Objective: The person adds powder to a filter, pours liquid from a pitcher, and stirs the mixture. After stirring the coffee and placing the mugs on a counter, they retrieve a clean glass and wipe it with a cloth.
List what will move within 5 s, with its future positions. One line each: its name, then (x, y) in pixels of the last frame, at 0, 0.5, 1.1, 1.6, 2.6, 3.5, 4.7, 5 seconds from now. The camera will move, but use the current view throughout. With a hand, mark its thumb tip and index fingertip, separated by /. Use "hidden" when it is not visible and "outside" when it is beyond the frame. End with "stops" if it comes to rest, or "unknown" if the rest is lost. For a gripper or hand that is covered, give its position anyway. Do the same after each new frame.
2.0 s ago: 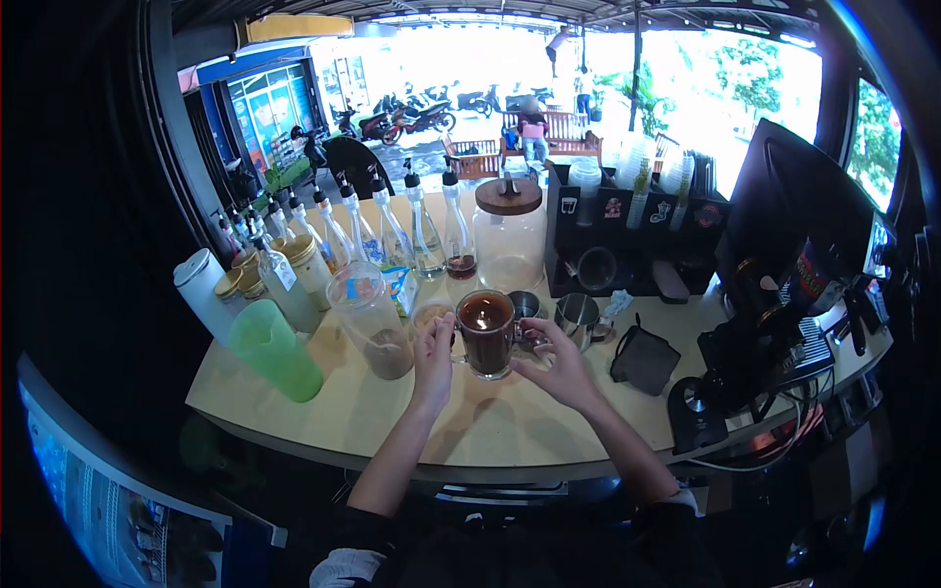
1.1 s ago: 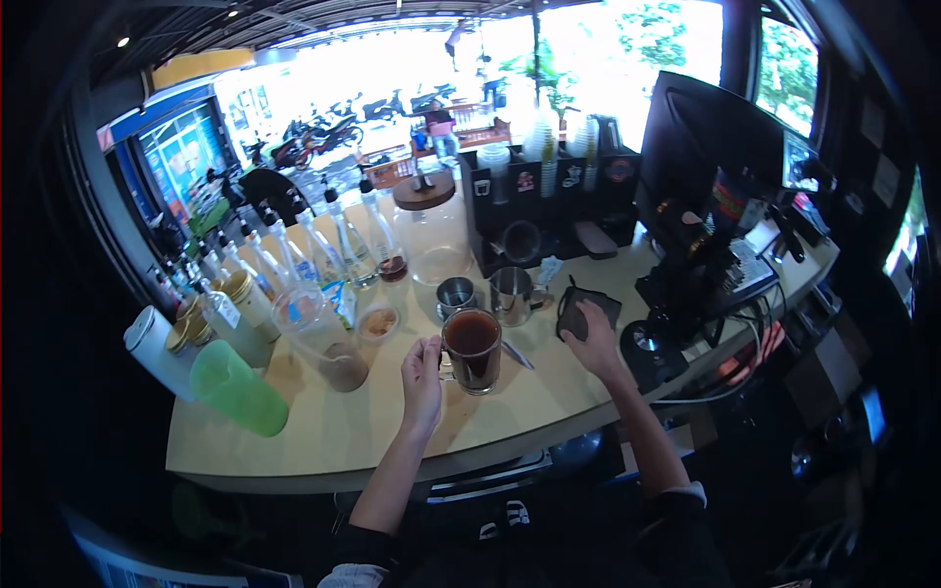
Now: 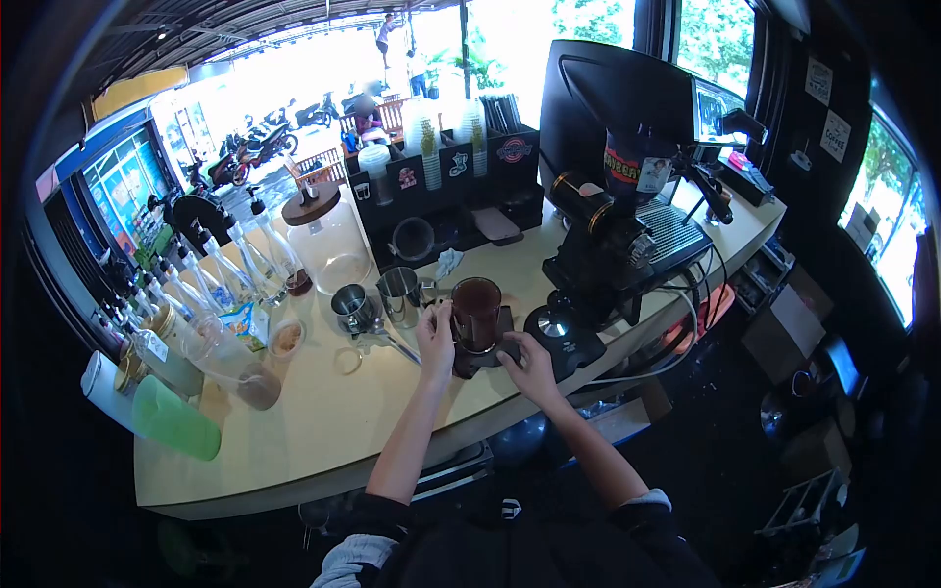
glass mug of coffee: (476, 315) (475, 317) (460, 326) (437, 338) (438, 398) (721, 517) (812, 325) (795, 286)
right hand: (502, 353)/(508, 333) (472, 356)/(495, 320) (469, 376)/(493, 321) (468, 376)/(492, 321) (417, 440)/(446, 379) (720, 562)/(751, 512) (828, 339)/(826, 314) (813, 300)/(806, 276)

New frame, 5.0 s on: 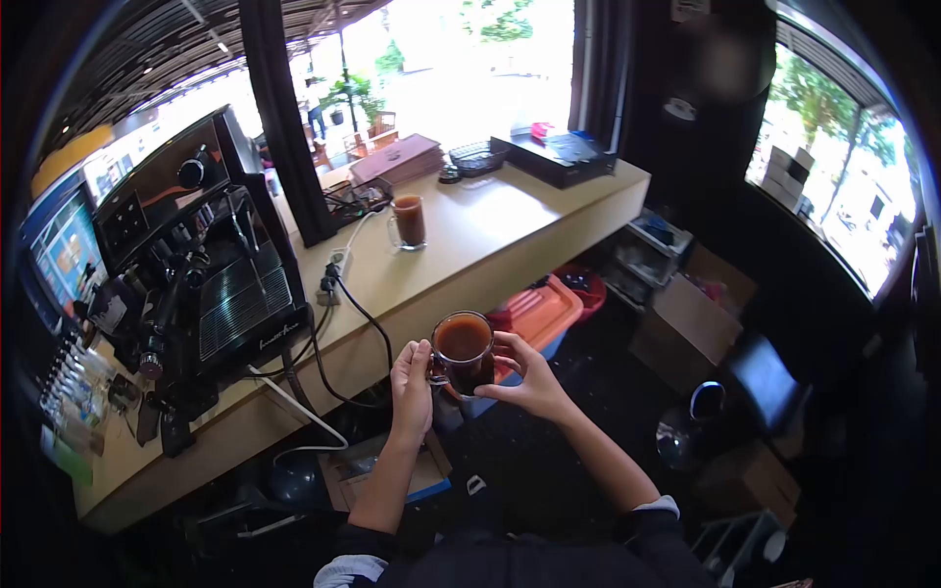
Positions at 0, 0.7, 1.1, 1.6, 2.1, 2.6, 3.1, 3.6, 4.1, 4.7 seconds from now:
glass mug of coffee: (465, 353) (384, 259) (367, 248) (368, 239) (374, 234) (376, 233) (377, 233) (377, 233) (377, 233) hidden
left hand: (422, 336)/(428, 354) (355, 250)/(362, 256) (341, 242)/(349, 248) (346, 231)/(355, 243) (355, 227)/(365, 235) (360, 226)/(368, 235) (363, 243)/(351, 241) (420, 357)/(419, 360) (509, 560)/(513, 561) (644, 506)/(644, 501)
right hand: (477, 390)/(485, 330) (417, 235)/(428, 214) (402, 231)/(414, 209) (410, 228)/(408, 210) (414, 228)/(404, 210) (414, 231)/(406, 212) (421, 228)/(419, 211) (486, 310)/(496, 309) (543, 384)/(546, 382) (439, 516)/(433, 512)

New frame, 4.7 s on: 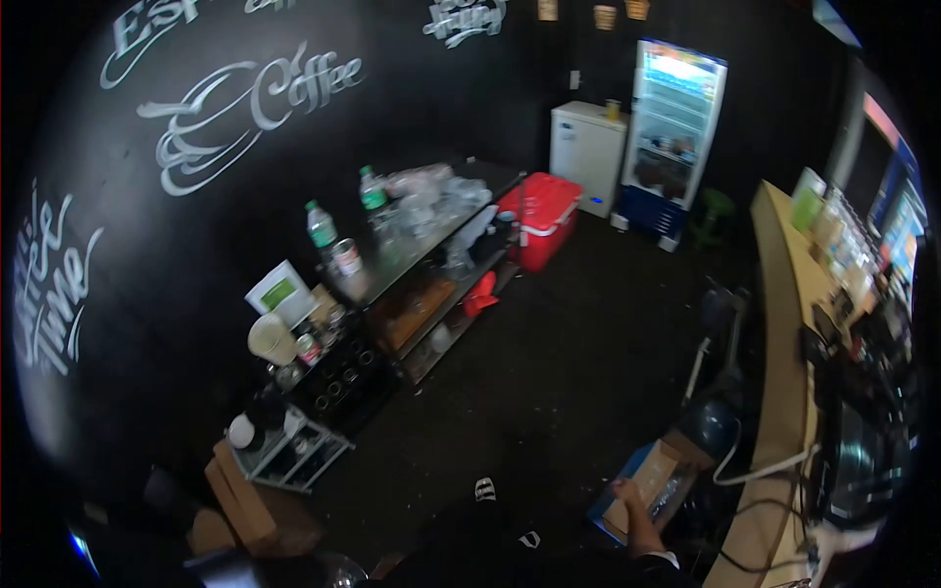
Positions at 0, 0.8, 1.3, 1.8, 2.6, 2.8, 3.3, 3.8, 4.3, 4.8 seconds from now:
empty clear glass mug: hidden (404, 254) (404, 254) (416, 240) (512, 222) (584, 227) (703, 261) (740, 256) (797, 286) (813, 281)
left hand: (407, 535)/(406, 539) (354, 357)/(348, 355) (388, 236)/(378, 233) (383, 243)/(381, 245) (505, 171)/(507, 165) (578, 178)/(593, 170) (687, 197)/(704, 197) (739, 207)/(751, 202) (800, 246)/(812, 244) (817, 251)/(825, 245)
right hand: (607, 482)/(612, 483) (443, 325)/(447, 324) (391, 229)/(389, 210) (396, 214)/(403, 194) (506, 186)/(517, 177) (571, 186)/(582, 179) (684, 210)/(709, 214) (733, 208)/(754, 211) (798, 248)/(817, 257) (822, 316)/(829, 320)

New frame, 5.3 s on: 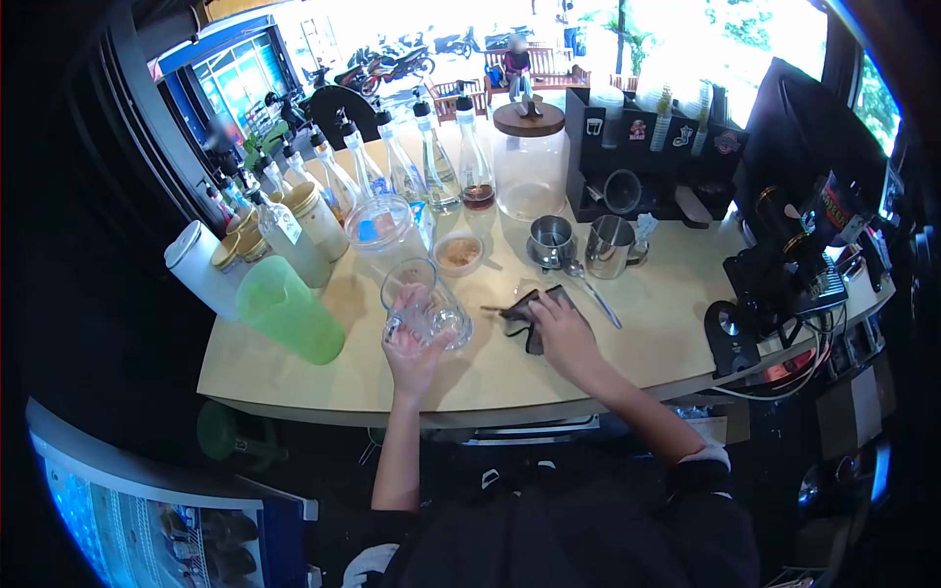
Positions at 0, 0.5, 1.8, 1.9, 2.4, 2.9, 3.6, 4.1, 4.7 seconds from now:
dark grey cloth: (538, 316) (511, 326) (636, 342) (667, 312) (671, 305) stops
empty clear glass mug: (426, 304) (430, 309) (514, 278) (517, 277) (519, 280) (520, 278) (512, 278) (523, 279) (522, 282)
crumpled white tissue: (644, 226) (644, 226) (644, 226) (644, 226) (644, 226) (663, 229) (505, 272) (535, 275) (529, 264)
left hand: (451, 328)/(405, 283) (455, 335)/(411, 289) (531, 298)/(502, 255) (533, 299)/(506, 255) (531, 307)/(507, 256) (521, 314)/(494, 249) (526, 307)/(510, 266) (530, 310)/(515, 264) (531, 313)/(518, 267)
right hand: (538, 324)/(535, 300) (510, 343)/(502, 315) (648, 344)/(632, 323) (680, 315)/(669, 291) (670, 249)/(663, 225) (661, 232)/(662, 231) (503, 283)/(505, 266) (545, 282)/(537, 274) (548, 283)/(529, 257)

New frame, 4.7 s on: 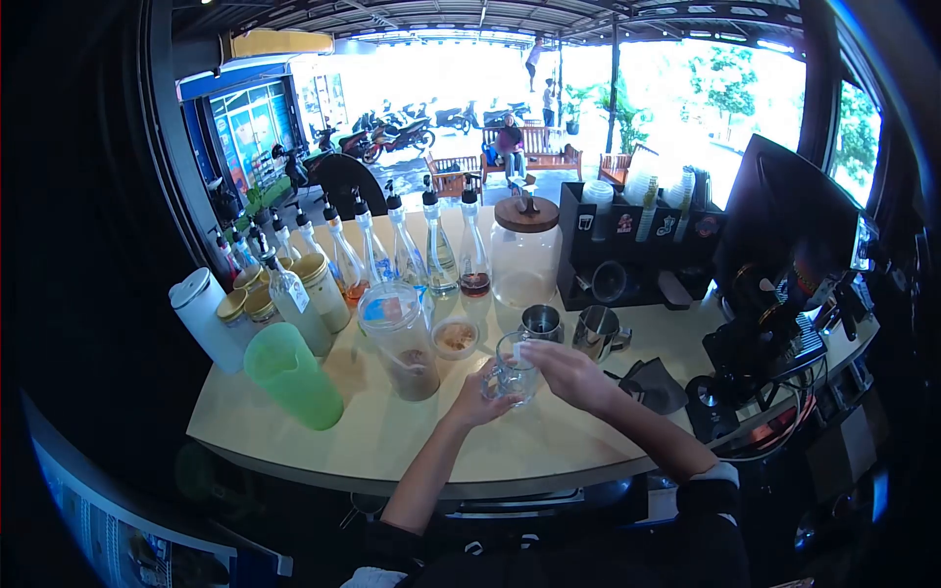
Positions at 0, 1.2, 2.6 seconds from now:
crumpled white tissue: (523, 353) (547, 356) hidden
left hand: (522, 395)/(511, 354) (497, 385)/(519, 373) (493, 367)/(520, 366)
right hand: (540, 370)/(524, 348) (547, 362)/(541, 359) (524, 343)/(512, 323)

